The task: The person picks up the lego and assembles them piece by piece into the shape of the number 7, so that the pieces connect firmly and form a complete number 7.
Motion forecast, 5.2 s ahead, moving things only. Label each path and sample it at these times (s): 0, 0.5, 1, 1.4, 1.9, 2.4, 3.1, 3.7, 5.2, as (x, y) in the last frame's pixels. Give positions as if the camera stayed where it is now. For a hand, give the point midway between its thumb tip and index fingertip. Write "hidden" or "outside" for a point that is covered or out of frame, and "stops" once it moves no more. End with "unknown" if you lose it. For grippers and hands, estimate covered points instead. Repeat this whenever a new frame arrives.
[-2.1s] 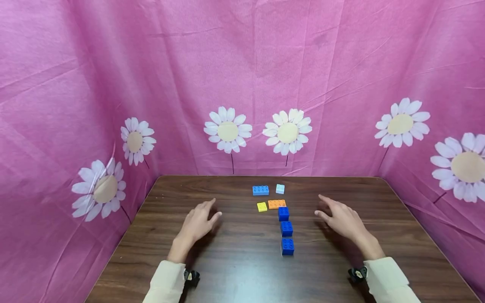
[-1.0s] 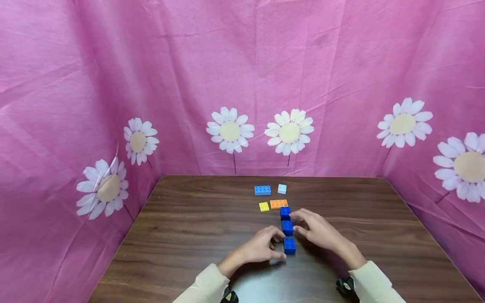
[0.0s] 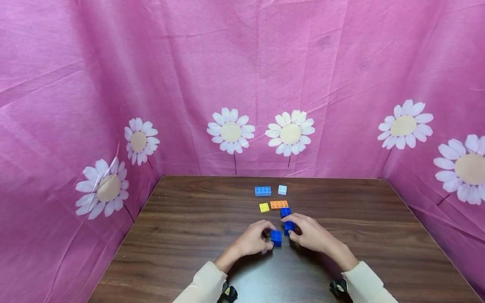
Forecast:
dark blue square lego brick: (277, 238) (270, 230) (270, 228) (271, 228) (270, 226) (270, 225) (270, 225) (271, 228) (271, 229)
dark blue square lego brick: (289, 228) (290, 229) (289, 229) (288, 228) (285, 220) (283, 215) (276, 214) (272, 217) (272, 219)
left hand: (279, 242) (277, 232) stops
right hand: (292, 229) (293, 230) (292, 230) (291, 228) (289, 221) (286, 216) (279, 215) (275, 218) (275, 222)

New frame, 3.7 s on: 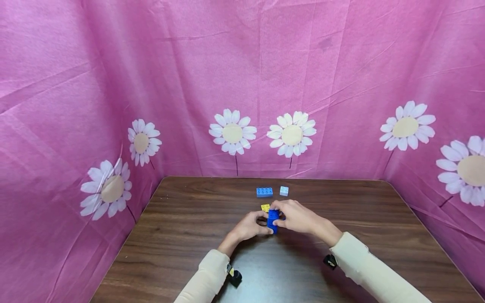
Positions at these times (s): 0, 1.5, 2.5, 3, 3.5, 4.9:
right hand: (277, 219) (277, 223) (277, 223) (278, 222) (278, 222) (294, 222)

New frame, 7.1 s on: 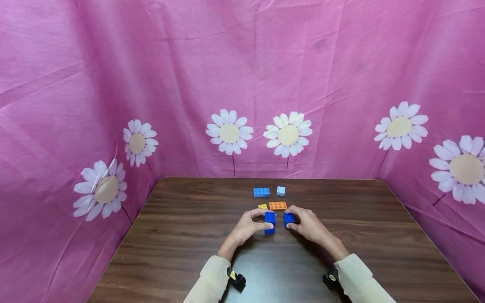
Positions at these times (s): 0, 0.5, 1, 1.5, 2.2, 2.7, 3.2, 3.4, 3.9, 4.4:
dark blue square lego brick: (289, 220) (286, 212) (284, 208) (282, 205) (274, 207) (272, 209) stops
right hand: (292, 222) (287, 213) (286, 209) (283, 206) (276, 208) (274, 211) stops

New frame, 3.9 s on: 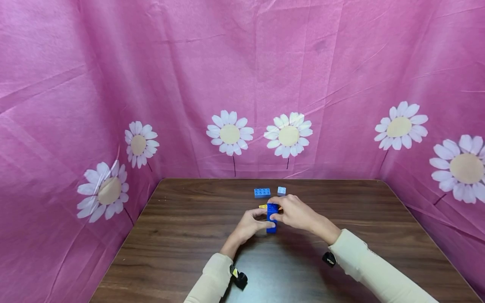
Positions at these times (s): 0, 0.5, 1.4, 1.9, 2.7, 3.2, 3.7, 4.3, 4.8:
right hand: (274, 213) (274, 212) (274, 212) (274, 213) (285, 207) (284, 208) (289, 210) stops

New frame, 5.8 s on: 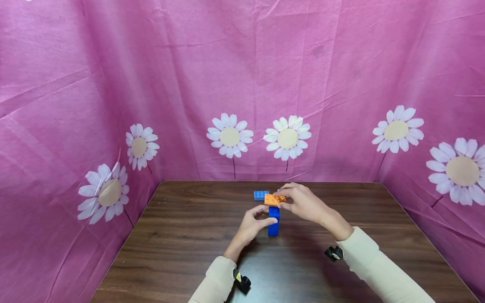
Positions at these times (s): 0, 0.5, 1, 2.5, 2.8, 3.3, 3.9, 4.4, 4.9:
dark blue square lego brick: (274, 232) (273, 232) (273, 232) (272, 232) (274, 233) (282, 234) (283, 233) (299, 225) (302, 224)
dark blue square lego brick: (274, 226) (274, 226) (274, 226) (273, 226) (275, 227) (284, 227) (284, 226) (300, 219) (304, 218)
dark blue square lego brick: (274, 215) (275, 218) (276, 219) (274, 218) (275, 219) (284, 220) (284, 219) (300, 213) (304, 212)
orange rectangular lego brick: (275, 199) (270, 207) (269, 209) (269, 208) (271, 209) (280, 210) (282, 209) (298, 203) (300, 203)
left hand: (281, 216) (281, 216) (281, 215) (280, 215) (282, 216) (288, 219) (259, 202) (259, 194) (263, 200)
right hand: (281, 202) (276, 211) (276, 213) (275, 214) (278, 214) (287, 215) (288, 213) (306, 206) (309, 202)

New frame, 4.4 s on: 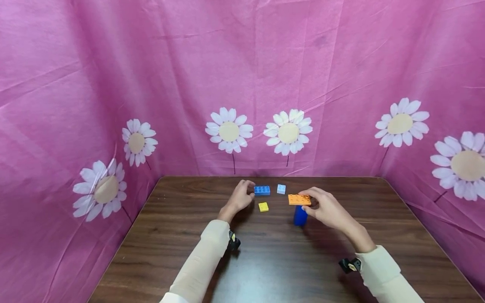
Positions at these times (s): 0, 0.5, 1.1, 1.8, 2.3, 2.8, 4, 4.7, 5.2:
light blue rectangular lego brick: (262, 190) (262, 192) (252, 195) (251, 201) (255, 201) (257, 202) (265, 196) stops
yellow square lego piece: (263, 206) (263, 206) (263, 206) (262, 211) (267, 220) (267, 220) (262, 201) stops
left hand: (259, 191) (263, 196) (254, 196) (252, 197) (255, 202) (257, 202) (268, 200) stops
right hand: (307, 203) (310, 199) (274, 220) (268, 222) (269, 225) (269, 224) (272, 204) (271, 199) (270, 199)

